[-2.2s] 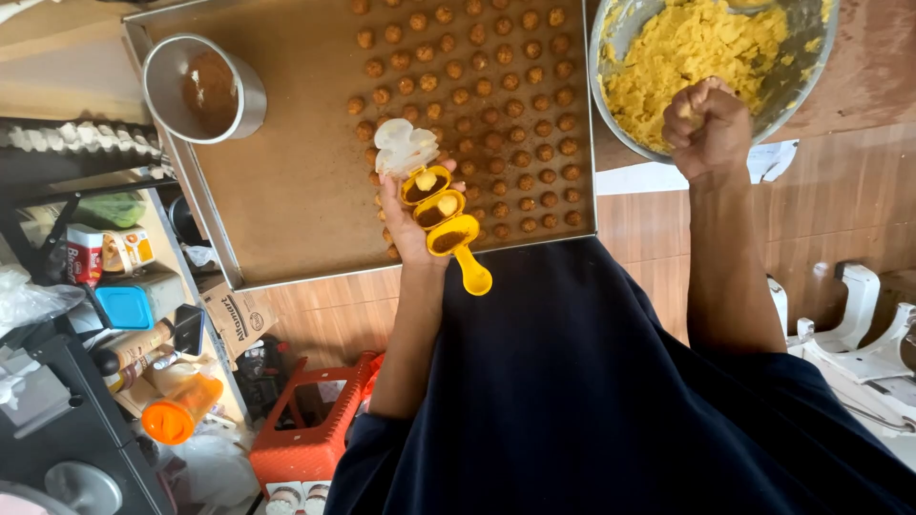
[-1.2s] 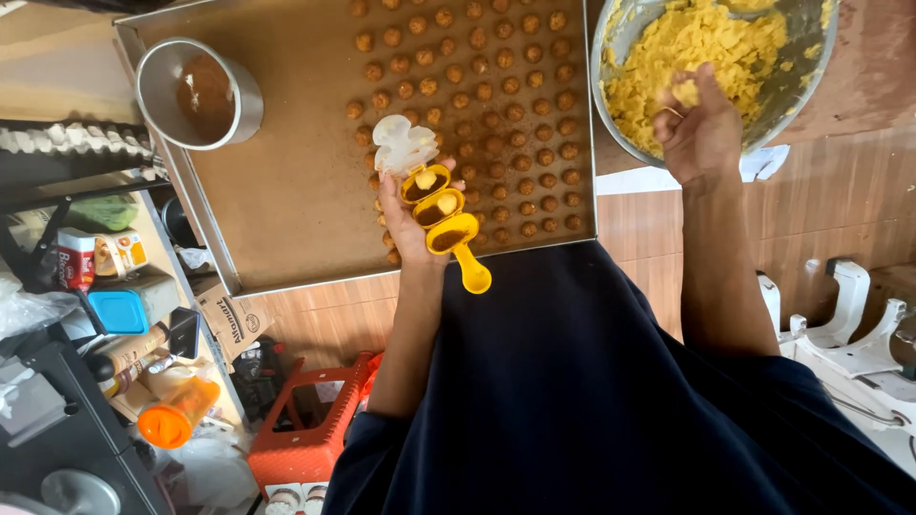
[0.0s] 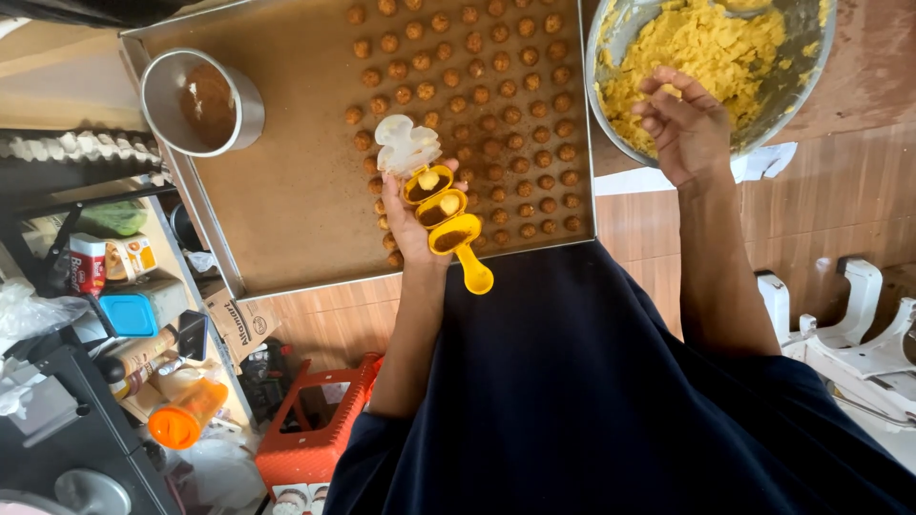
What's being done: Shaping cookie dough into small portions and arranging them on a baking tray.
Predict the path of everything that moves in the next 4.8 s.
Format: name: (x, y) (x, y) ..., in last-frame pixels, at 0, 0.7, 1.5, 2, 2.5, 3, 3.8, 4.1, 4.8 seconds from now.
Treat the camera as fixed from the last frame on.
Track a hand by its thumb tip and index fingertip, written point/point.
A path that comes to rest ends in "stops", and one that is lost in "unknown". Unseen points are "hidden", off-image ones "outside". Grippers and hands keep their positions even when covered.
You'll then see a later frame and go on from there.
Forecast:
small dough ball: (449, 203) (446, 204) (446, 204) (447, 204) (448, 203) (447, 206) (455, 210) (457, 208) (468, 205)
small dough ball: (670, 93) (668, 110) (666, 128) (664, 117) (670, 118) (645, 109) (547, 159) (486, 226) (466, 241)
left hand: (381, 177)/(422, 152) (380, 179)/(418, 152) (380, 181)/(419, 154) (381, 180)/(420, 154) (380, 181)/(421, 154) (379, 181)/(420, 156) (387, 185)/(426, 156) (387, 182)/(433, 152) (396, 175)/(455, 151)
right hand: (664, 84)/(660, 72) (709, 68)/(693, 118) (658, 110)/(666, 77) (664, 100)/(664, 76) (662, 99)/(656, 69) (656, 83)/(648, 88) (545, 166)/(537, 144) (479, 246)/(479, 217) (510, 187)/(494, 184)

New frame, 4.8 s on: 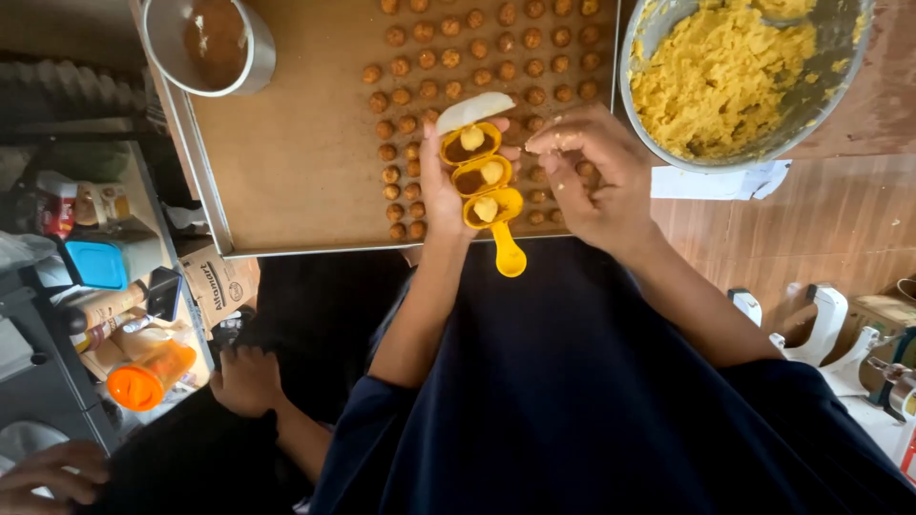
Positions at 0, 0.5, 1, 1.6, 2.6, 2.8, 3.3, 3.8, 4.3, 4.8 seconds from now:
yellow three-cavity mold with clear lid: (482, 176) (485, 175) (488, 175) (491, 173) (488, 181) (485, 182) (487, 182) (497, 181) (503, 183) (509, 177)
small dough ball: (471, 137) hidden hidden hidden (481, 146) (476, 147) (480, 149) (488, 148) (496, 148) hidden
small dough ball: (492, 172) (498, 169) (499, 169) (501, 168) (498, 176) (495, 177) (497, 179) (505, 178) (511, 179) (519, 175)
small dough ball: (485, 209) (491, 207) (508, 205) (518, 200) (515, 206) (512, 207) (513, 209) (520, 208) (525, 210) (532, 207)
left hand: (422, 129)/(487, 113) (436, 125)/(487, 104) (439, 127)/(485, 104) (440, 126)/(494, 108) (438, 134)/(491, 130) (435, 133)/(492, 132) (439, 137)/(488, 124) (449, 135)/(496, 121) (458, 133)/(512, 136) (466, 127)/(509, 115)
right hand: (552, 151)/(539, 143) (494, 219)/(509, 206) (505, 205)/(522, 199) (534, 206)/(523, 183) (807, 57)/(783, 109) (872, 48)/(865, 32) (814, 68)/(823, 13) (800, 82)/(777, 64) (777, 64)/(793, 36) (616, 147)/(595, 74)

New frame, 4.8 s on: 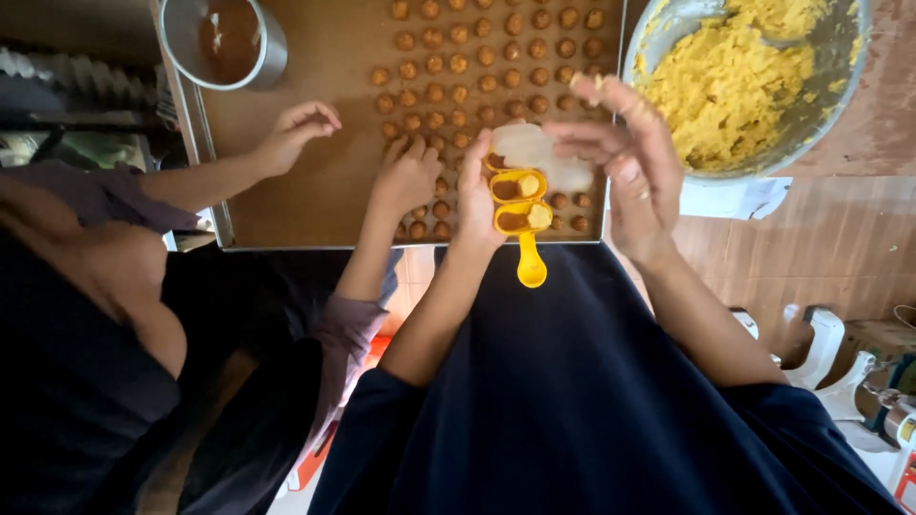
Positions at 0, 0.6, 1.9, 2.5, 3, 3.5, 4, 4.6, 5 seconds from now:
yellow three-cavity mold with clear lid: (518, 186) (513, 176) (538, 188) (537, 162) (511, 133) (509, 153) (517, 159) (440, 108) (444, 97)
left hand: (479, 134)/(522, 125) (481, 133)/(517, 114) (531, 165)/(547, 161) (539, 153)/(544, 144) (506, 123)/(515, 112) (502, 149)/(514, 142) (518, 161)/(519, 147) (435, 97)/(452, 90) (441, 92)/(444, 67)
right hand: (629, 162)/(612, 90) (632, 186)/(623, 139) (762, 115)/(800, 86) (737, 109)/(776, 75) (736, 117)/(769, 86) (733, 122)/(763, 92) (729, 109)/(764, 78) (735, 116)/(775, 87) (736, 114)/(765, 84)

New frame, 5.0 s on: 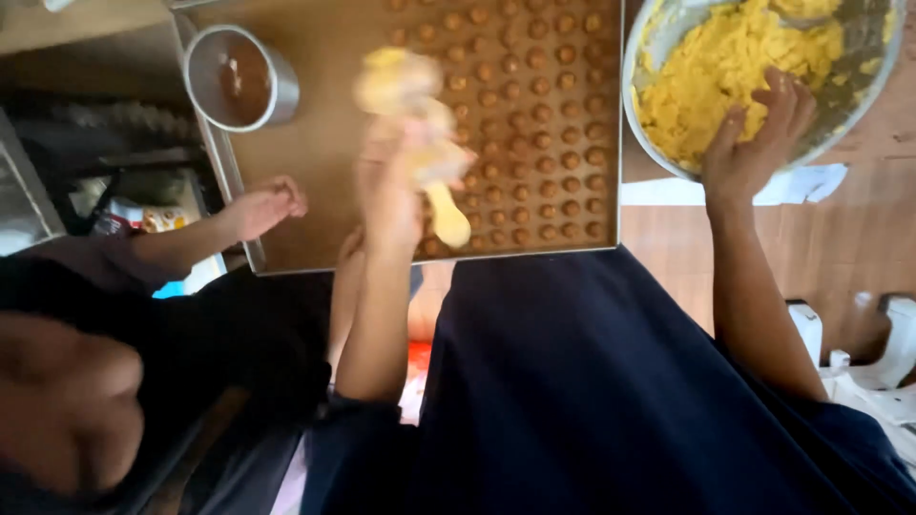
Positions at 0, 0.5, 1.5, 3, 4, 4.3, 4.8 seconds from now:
yellow three-cavity mold with clear lid: (418, 129) (381, 115) (402, 123) (433, 157) (428, 166) (413, 148) (409, 175)
left hand: (411, 126)/(417, 100) (363, 111)/(377, 96) (388, 117)/(391, 88) (420, 153)/(429, 132) (417, 158)/(423, 142) (400, 143)/(403, 114) (407, 170)/(408, 140)
right hand: (741, 104)/(768, 69) (745, 104)/(784, 72) (742, 103)/(788, 70) (738, 105)/(756, 78) (738, 108)/(763, 73) (689, 197)/(721, 148) (714, 107)/(740, 52)

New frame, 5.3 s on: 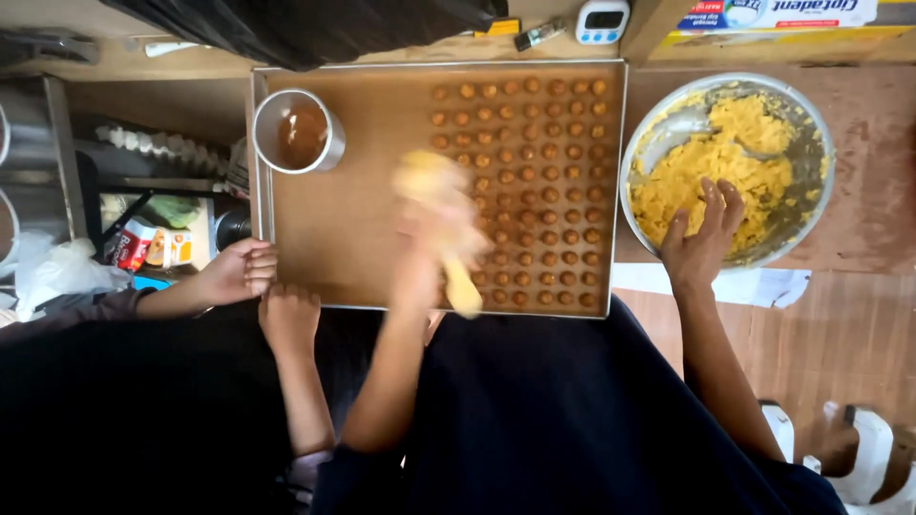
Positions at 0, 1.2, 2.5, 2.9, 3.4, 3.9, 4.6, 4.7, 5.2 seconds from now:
yellow three-cavity mold with clear lid: (444, 215) (437, 216) (501, 240) (440, 193) (421, 200) (450, 211) (457, 213) (465, 212) (484, 226)
left hand: (437, 210)/(449, 196) (428, 208)/(444, 203) (499, 234)/(506, 211) (429, 185)/(442, 176) (407, 193)/(420, 181) (422, 205)/(435, 216) (398, 199)/(438, 172) (406, 199)/(445, 172) (432, 197)/(491, 180)
right hand: (681, 209)/(706, 179) (685, 211)/(705, 182) (685, 210)/(703, 181) (688, 210)/(705, 184) (690, 211)/(706, 185) (601, 222)/(603, 193) (507, 272)/(527, 245) (511, 273)/(531, 244) (493, 230)/(512, 208)

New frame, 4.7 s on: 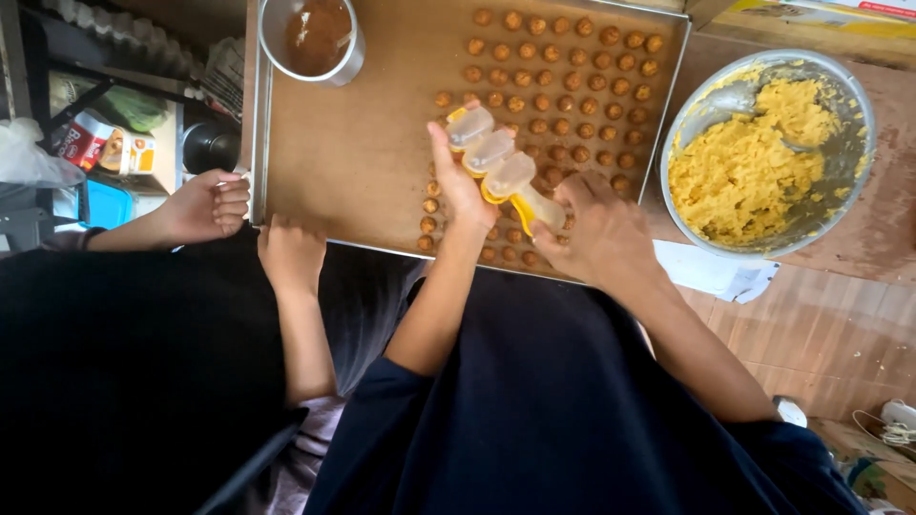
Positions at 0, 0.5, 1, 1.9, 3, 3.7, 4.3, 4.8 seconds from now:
yellow three-cavity mold with clear lid: (491, 154) (511, 173) (508, 180) (425, 181) (389, 182) (434, 185) (438, 192) (384, 212)
small dough ball: hidden hidden hidden (510, 121) (429, 77) stops
small dough ball: hidden (527, 170) (490, 170) (431, 171) (394, 171) (435, 173) (441, 180) (457, 78)
small dough ball: hidden (534, 199) (502, 194) (453, 188) (413, 188) hidden hidden (412, 214)
left hand: (429, 128)/(475, 104) (461, 130)/(526, 122) (465, 138)/(512, 119) (362, 164)/(408, 139) (324, 161)/(374, 140) (382, 161)/(409, 137) (387, 170)/(411, 152) (326, 203)/(369, 177)
right hand: (538, 229)/(564, 200) (546, 178)/(566, 155) (498, 159)/(524, 156) (518, 127)/(522, 110) (445, 87)/(443, 69) (422, 190)/(448, 165) (431, 193)/(452, 175) (449, 93)/(455, 73)

